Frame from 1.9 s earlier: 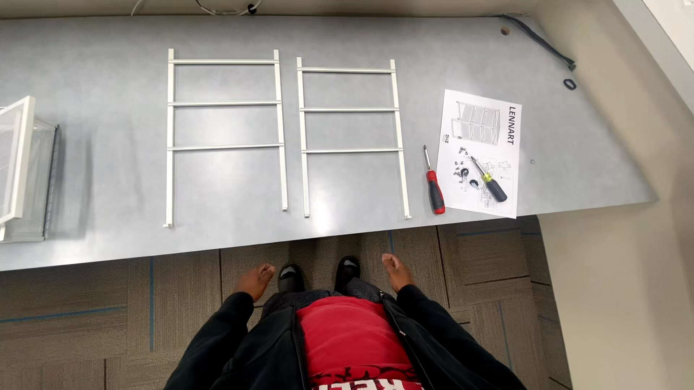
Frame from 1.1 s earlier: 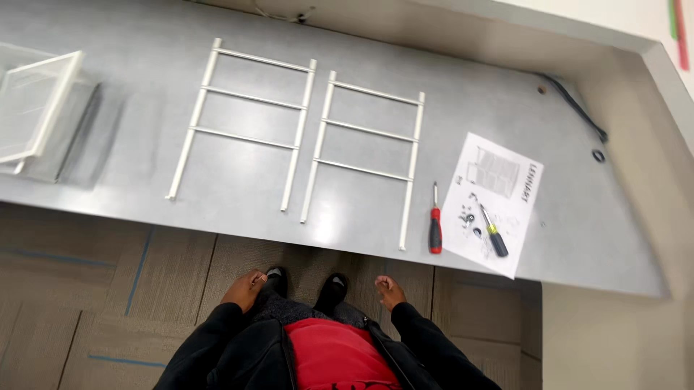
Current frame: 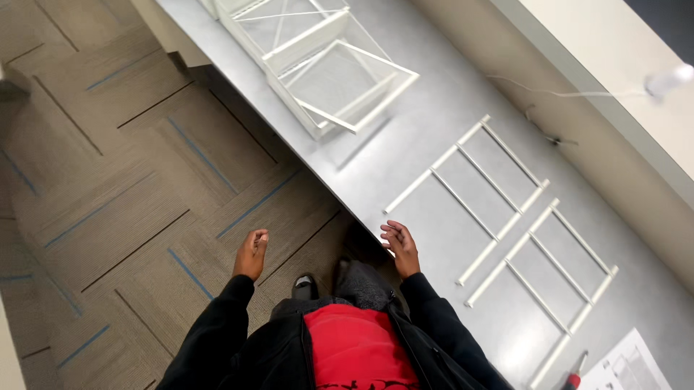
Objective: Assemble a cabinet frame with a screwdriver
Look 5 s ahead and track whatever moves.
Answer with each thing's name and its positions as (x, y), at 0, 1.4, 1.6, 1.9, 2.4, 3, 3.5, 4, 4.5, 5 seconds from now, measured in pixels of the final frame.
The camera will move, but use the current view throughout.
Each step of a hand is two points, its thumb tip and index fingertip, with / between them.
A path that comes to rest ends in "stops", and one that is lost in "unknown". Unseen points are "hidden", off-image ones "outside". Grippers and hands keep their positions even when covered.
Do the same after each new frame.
short white metal bar: hidden outside outside outside outside (379, 172) (408, 310) (506, 379) (532, 346) (513, 321)
short white metal bar: hidden outside outside outside outside (397, 139) (454, 285) (596, 298) (608, 286) (594, 303)
left hand: (265, 235)/(266, 232) outside outside outside outside (336, 159)/(342, 169) (382, 254)/(381, 263) (504, 274)/(501, 282) (517, 273)/(517, 278) (507, 305)/(508, 305)
right hand: (388, 232)/(388, 221) (287, 83)/(289, 83) (262, 100)/(268, 101) (246, 124)/(253, 129) (245, 137)/(254, 140) (336, 198)/(349, 197) (389, 312)/(392, 303) (502, 386)/(494, 373) (531, 342)/(524, 337) (511, 313)/(501, 311)

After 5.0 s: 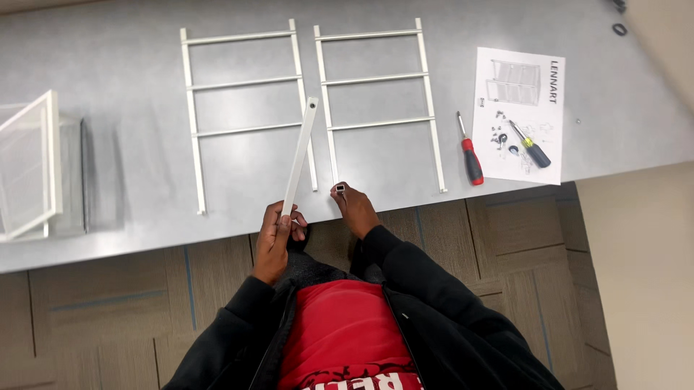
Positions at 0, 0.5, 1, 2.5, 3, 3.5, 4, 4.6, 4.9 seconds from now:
white ladder-shaped side frame: (247, 100) (247, 100) (247, 100) (238, 52) (192, 37) (385, 15) (459, 16) (428, 25) (420, 32)
short white metal bar: (342, 193) (371, 204) stops
short white metal bar: (299, 158) (437, 190) (515, 178) (506, 195) stops
left hand: (284, 216)/(296, 208) (361, 224)/(365, 209) (321, 179)/(319, 167) (263, 163)/(256, 166) (217, 266)/(225, 282) (319, 252)/(332, 265) (357, 136)/(368, 149) (348, 146)/(360, 159) (349, 147)/(362, 158)
right hand: (331, 191)/(333, 194) (414, 206)/(396, 184) (500, 173)/(493, 175) (423, 217)/(416, 212) (392, 202)/(380, 199) (455, 156)/(447, 139) (548, 141)/(544, 116) (523, 134)/(513, 118) (517, 130)/(506, 115)

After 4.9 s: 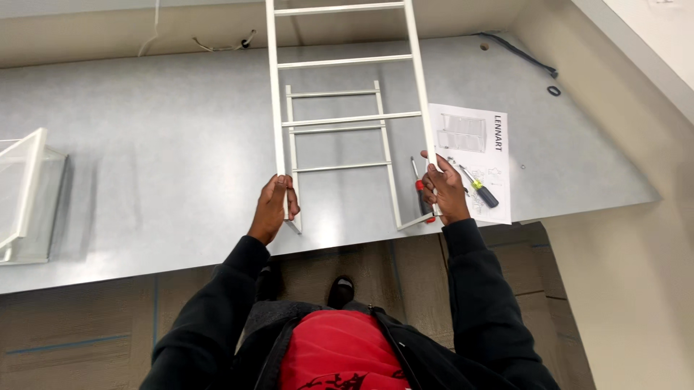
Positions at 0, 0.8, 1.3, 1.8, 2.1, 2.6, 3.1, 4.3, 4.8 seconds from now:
white ladder-shaped side frame: (348, 83) (342, 106) (334, 109) (321, 112) (317, 112) (315, 111) (315, 115) (306, 120) (306, 120)
red and black screwdriver: (421, 190) (421, 190) (421, 190) (421, 190) (421, 190) (421, 190) (421, 190) (440, 189) (489, 189)
left hand: (281, 177)/(293, 187) (283, 185)/(293, 195) (278, 187)/(287, 198) (264, 184)/(273, 193) (261, 184)/(270, 191) (255, 182)/(265, 187) (259, 192)/(248, 182) (405, 212)/(405, 212) (431, 204)/(432, 201)
right hand: (429, 164)/(423, 152) (421, 177)/(414, 166) (412, 177)/(407, 167) (397, 172)/(392, 163) (393, 170)/(388, 162) (391, 176)/(391, 178) (389, 180)/(392, 183) (418, 222)/(426, 215) (469, 226)/(469, 220)

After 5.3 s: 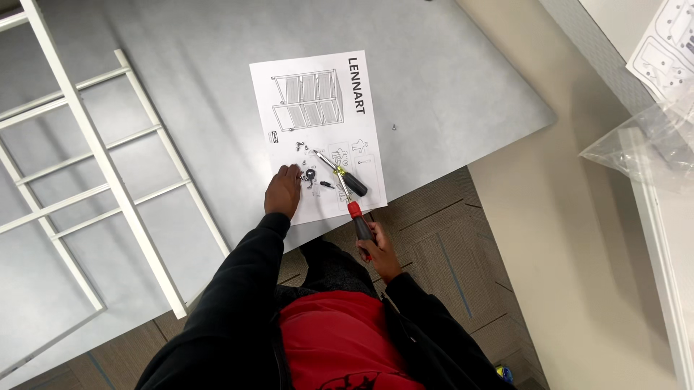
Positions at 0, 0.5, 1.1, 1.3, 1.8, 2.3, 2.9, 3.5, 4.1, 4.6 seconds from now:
red and black screwdriver: (355, 211) (356, 211) (354, 214) (352, 211) (339, 218) (344, 252) (316, 319) (280, 357) (259, 359) (250, 342)
small metal screw: hidden hidden hidden (298, 172) (287, 192) (277, 224) (221, 328) (189, 366) (200, 329) (201, 311)
left hand: (297, 180)/(296, 176) (299, 180)/(299, 170) (299, 175)/(297, 172) (300, 175)/(299, 171) (284, 190)/(280, 187) (274, 228)/(272, 221) (216, 329)/(223, 323) (187, 367)/(191, 367) (192, 336)/(181, 313) (194, 320)/(189, 295)
right hand: (358, 240)/(359, 230) (360, 240)/(362, 230) (360, 243)/(362, 232) (360, 242)/(361, 231) (356, 250)/(357, 233) (357, 290)/(366, 268) (334, 354)/(340, 338) outside/(303, 372) outside/(277, 375) (257, 382)/(267, 361)

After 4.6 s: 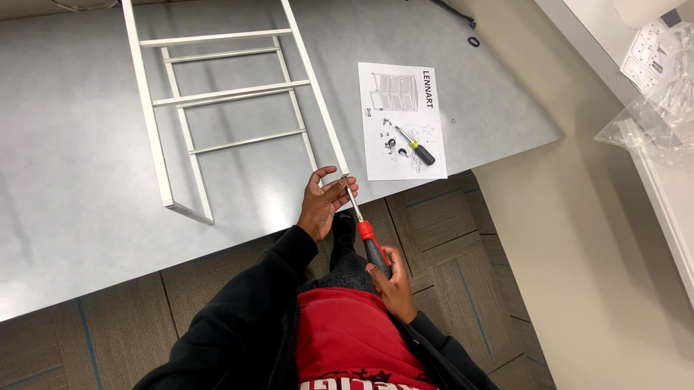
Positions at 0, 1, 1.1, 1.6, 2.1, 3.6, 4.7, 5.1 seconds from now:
red and black screwdriver: (365, 231) (361, 224) (362, 223) (364, 220) (365, 218) (366, 213) (365, 211) (370, 202)
small metal screw: (346, 181) (349, 172) (349, 171) (351, 169) (351, 166) (350, 160) (351, 155) (353, 152)
left hand: (345, 182)/(335, 171) (356, 187)/(346, 164) (356, 185)/(346, 163) (356, 183)/(347, 160) (356, 181)/(347, 159) (366, 208)/(371, 203) (368, 200)/(370, 195) (365, 178)/(369, 176)
right hand: (370, 265)/(376, 253) (372, 253)/(361, 245) (374, 250)/(358, 248) (380, 243)/(357, 242) (368, 246)/(372, 233) (358, 243)/(376, 226) (364, 231)/(365, 225) (368, 232)/(382, 212)

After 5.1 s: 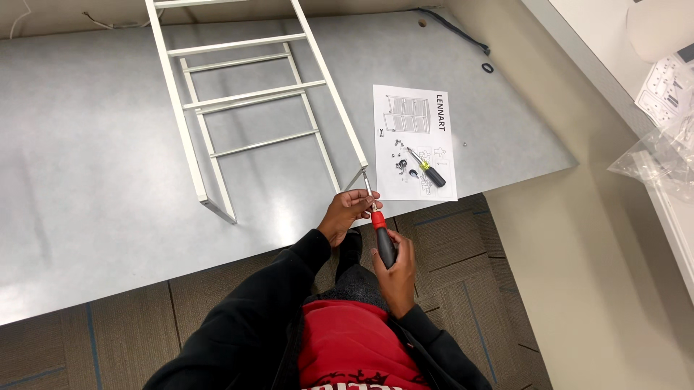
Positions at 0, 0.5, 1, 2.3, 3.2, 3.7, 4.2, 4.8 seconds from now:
red and black screwdriver: (378, 221) (376, 214) (375, 209) (370, 202) (371, 196) (367, 195) (364, 188) (357, 182)
small metal screw: (363, 171) (362, 164) (358, 160) (353, 152) (351, 146) (351, 145) (348, 138) (340, 132)
left hand: (374, 197)/(378, 195) (373, 188)/(379, 189) (371, 182)/(376, 184) (364, 174)/(369, 176) (365, 169)/(371, 170) (361, 167)/(367, 170) (359, 160)/(365, 162) (352, 154)/(358, 157)
right hand: (375, 251)/(390, 231) (374, 248)/(389, 230) (375, 241)/(391, 224) (371, 238)/(387, 223) (383, 226)/(388, 216) (392, 222)/(370, 228) (387, 216)/(361, 214) (374, 211)/(364, 206)

